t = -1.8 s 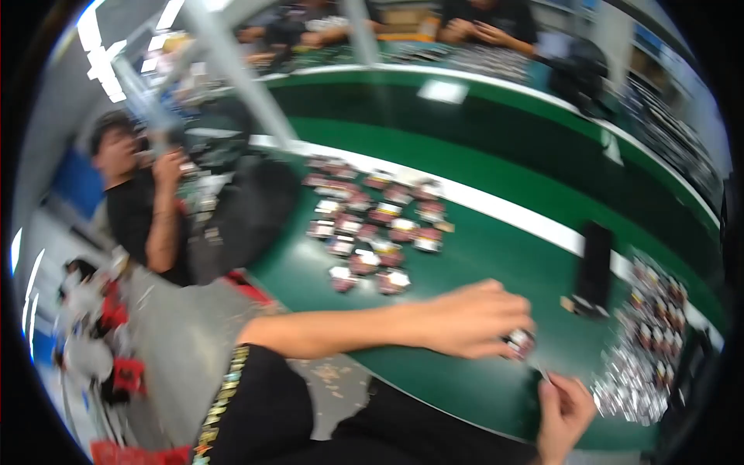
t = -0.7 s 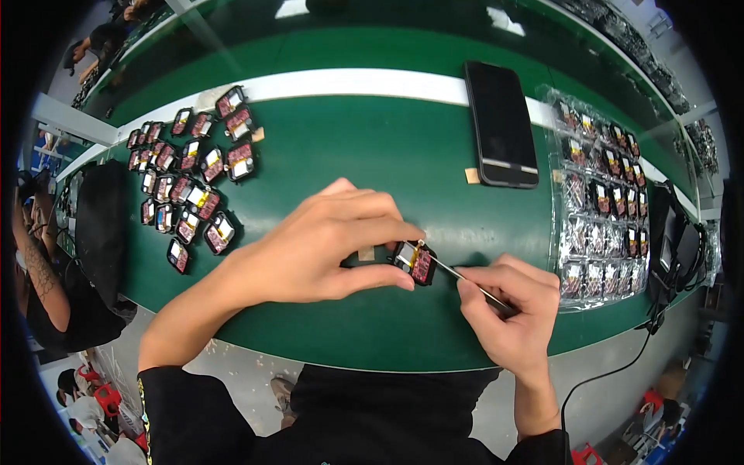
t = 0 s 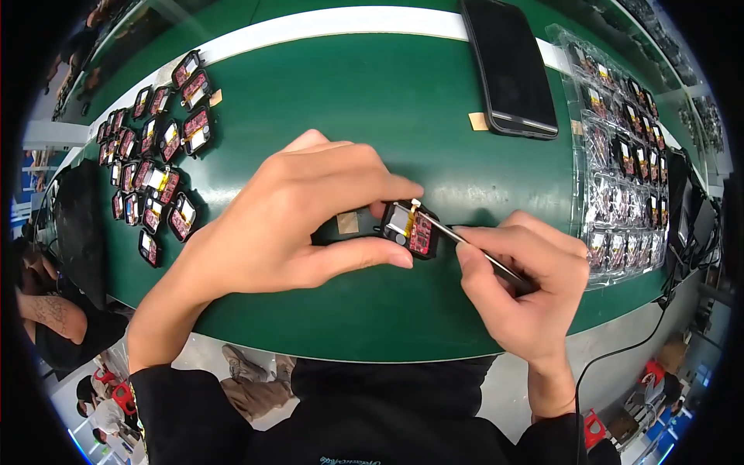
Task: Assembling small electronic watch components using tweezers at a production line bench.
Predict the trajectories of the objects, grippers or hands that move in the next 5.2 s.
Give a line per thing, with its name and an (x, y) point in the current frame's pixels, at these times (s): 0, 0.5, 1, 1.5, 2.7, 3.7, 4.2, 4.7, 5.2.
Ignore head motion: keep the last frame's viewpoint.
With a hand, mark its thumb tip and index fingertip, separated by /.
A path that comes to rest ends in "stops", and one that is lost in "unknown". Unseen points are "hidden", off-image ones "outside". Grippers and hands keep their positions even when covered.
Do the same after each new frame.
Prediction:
metal tweezers: (474, 249) (456, 236) (466, 252) (470, 258) (451, 250) (489, 274) (469, 280) (478, 282) (515, 268)
black watch case with red circuit board: (410, 229) (409, 227) (401, 237) (399, 243) (398, 236) (611, 75) (627, 85) stops
black watch case with red circuit board: (186, 67) (186, 67) (186, 67) (186, 67) (186, 67) (186, 67) (186, 67) (188, 72) (240, 102)
left hand: (391, 267)/(415, 199) (389, 267)/(406, 196) (372, 278)/(394, 205) (378, 284)/(398, 213) (372, 275)/(400, 206) (605, 95)/(601, 59) (598, 62)/(618, 51) (206, 86)/(191, 70) (363, 121)/(368, 85)
right hand: (466, 250)/(466, 232) (467, 253)/(465, 221) (467, 260)/(461, 234) (465, 260)/(456, 236) (457, 259)/(449, 234) (476, 276)/(481, 247) (458, 282)/(455, 255) (463, 286)/(466, 264) (504, 272)/(514, 249)

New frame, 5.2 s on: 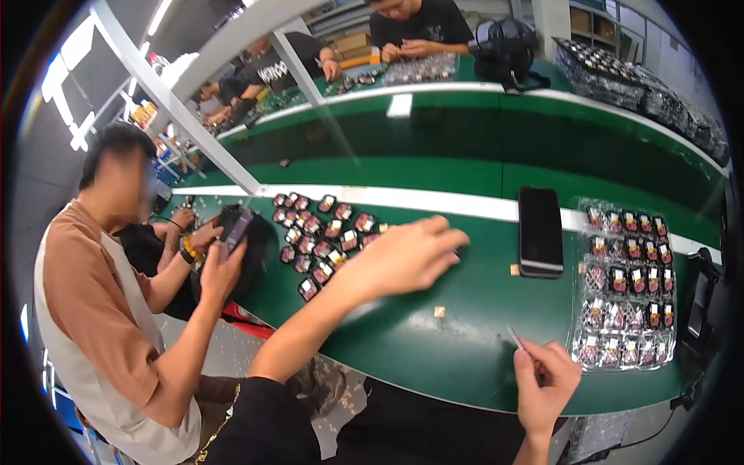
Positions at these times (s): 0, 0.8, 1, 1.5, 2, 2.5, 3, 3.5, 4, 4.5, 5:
metal tweezers: (523, 351) (517, 344) (513, 353) (507, 352) (499, 344) (504, 351) (505, 354) (499, 348) (504, 351) stops
black watch case with red circuit board: (392, 235) (478, 321) (473, 332) stops
left hand: (452, 261)/(458, 242) (459, 340)/(479, 308) (453, 351)/(474, 320) (455, 352)/(477, 317) (456, 352)/(477, 315) unknown
right hand: (516, 354)/(523, 339) (515, 355)/(520, 336) (508, 357)/(510, 343) (507, 356)/(505, 341) (504, 357)/(501, 333) (503, 357)/(503, 337) stops

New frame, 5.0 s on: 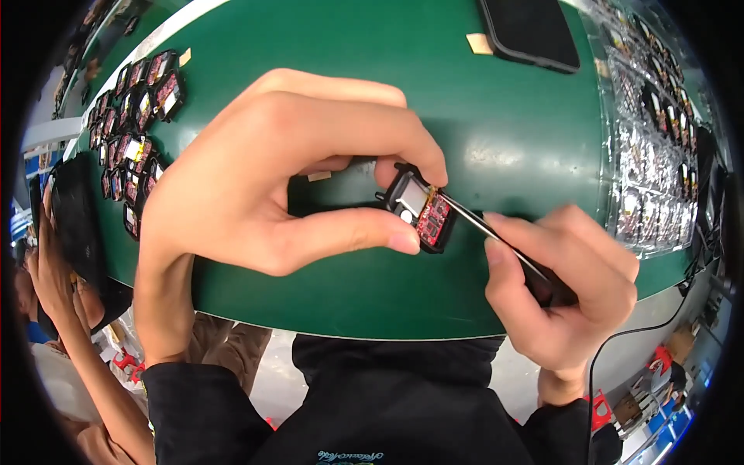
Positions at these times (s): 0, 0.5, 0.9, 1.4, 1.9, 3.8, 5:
metal tweezers: (500, 242) hidden hidden hidden hidden (562, 255) (521, 254)
black watch case with red circuit board: (418, 209) (434, 220) (437, 207) (463, 192) (645, 20) (637, 27) (637, 27)
black watch case with red circuit board: hidden (155, 11) (155, 11) (155, 11) (155, 11) (467, 225) (457, 231)
left hand: (393, 248)/(425, 177) (430, 248)/(446, 179) (438, 240)/(457, 174) (450, 227)/(457, 155) (629, 39)/(619, 5) (425, 236)/(500, 161) (426, 272)/(456, 190)

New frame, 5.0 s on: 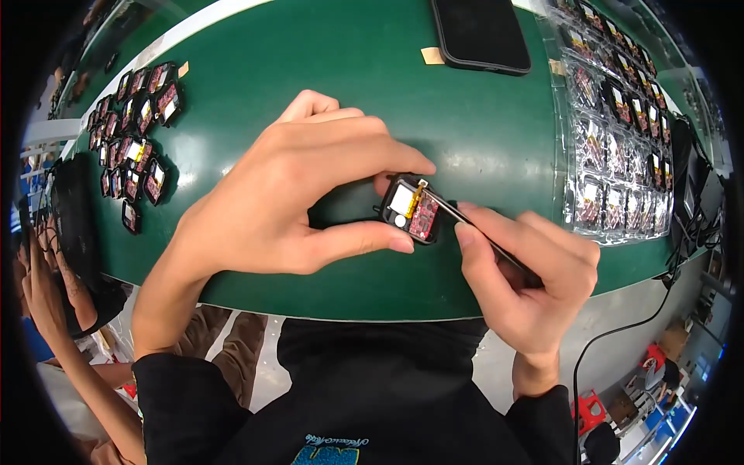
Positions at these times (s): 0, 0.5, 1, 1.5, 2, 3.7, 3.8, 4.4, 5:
metal tweezers: (479, 234) (463, 228) (458, 230) (468, 236) (465, 239) (463, 243) (463, 242) (509, 231) (456, 225)
black watch case with red circuit board: (412, 209) (407, 207) (400, 210) (396, 217) (392, 218) (393, 221) (393, 219) (408, 231) (503, 93)
left hand: (391, 252)/(414, 177) (387, 248)/(401, 174) (375, 254)/(395, 175) (368, 263)/(394, 182) (371, 264)/(395, 187) (374, 262)/(391, 196) (374, 262)/(392, 195) (410, 259)/(420, 207) (446, 145)/(465, 47)
right hand: (470, 231)/(472, 205) (463, 228)/(462, 199) (463, 234)/(461, 208) (461, 234)/(458, 212) (458, 234)/(455, 218) (455, 238)/(453, 223) (455, 238)/(452, 223) (499, 223)/(499, 210) (441, 222)/(444, 197)

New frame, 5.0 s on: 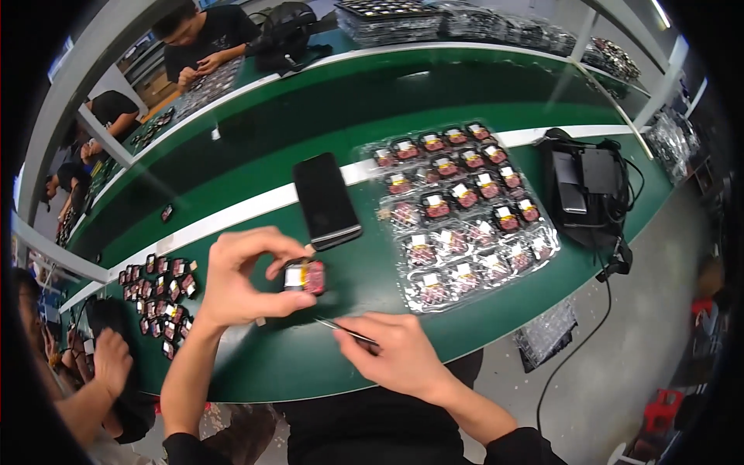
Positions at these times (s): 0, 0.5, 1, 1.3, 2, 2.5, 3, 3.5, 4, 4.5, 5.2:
metal tweezers: (350, 334) (348, 339) (359, 337) (364, 334) (365, 333) (360, 344) (346, 345) (334, 343) (337, 346) (343, 349) (340, 351)
black watch case with red circuit board: (305, 277) (473, 229) (483, 230) stops
black watch case with red circuit board: (167, 213) (167, 213) (189, 241) (208, 263) (281, 331) (299, 349) (300, 349) (300, 347) (296, 349) stops
left hand: (309, 298)/(305, 252) (467, 242)/(483, 213) (199, 200)/(188, 190) (206, 202)/(202, 192) (305, 358)/(279, 306) (310, 376)/(299, 331) (313, 380)/(300, 332) (315, 380)/(299, 333) (305, 385)/(297, 335) (308, 386)/(299, 335) (305, 389)/(297, 342)
right hand: (340, 334)/(338, 321) (338, 343)/(335, 332) (347, 339)/(346, 328) (351, 334)/(350, 324) (355, 333)/(354, 319) (358, 347)/(350, 334) (338, 348)/(334, 341) (344, 347)/(330, 332) (345, 347)/(330, 334) (346, 350)/(332, 341) (346, 351)/(329, 341)

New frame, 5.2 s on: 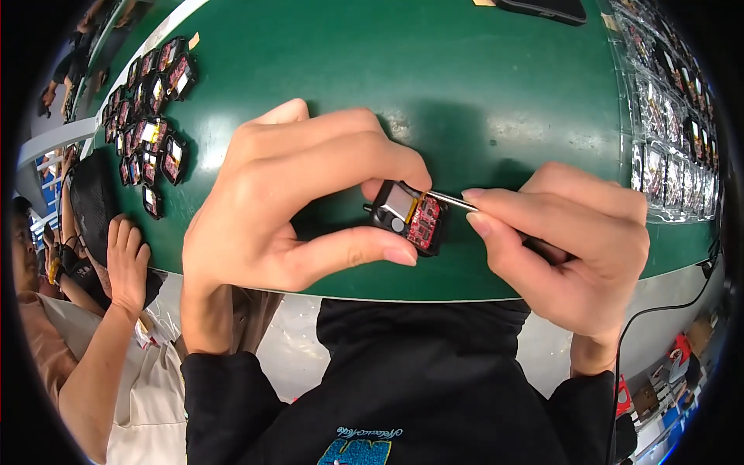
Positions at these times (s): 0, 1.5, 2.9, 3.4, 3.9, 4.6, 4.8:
metal tweezers: (488, 217) (532, 218) (525, 196) (527, 198) (525, 194) (535, 151) (537, 149)
black watch case with red circuit board: hidden (90, 60) (90, 60) hidden hidden (381, 138) (331, 126)
left hand: (399, 285)/(397, 178) (390, 244)/(406, 165) unknown
right hand: (491, 216)/(476, 194) (515, 210)/(524, 186) (511, 198)/(507, 174) (512, 196)/(514, 174) (513, 195)/(510, 170) (544, 176)/(538, 162) (543, 170)/(535, 157)

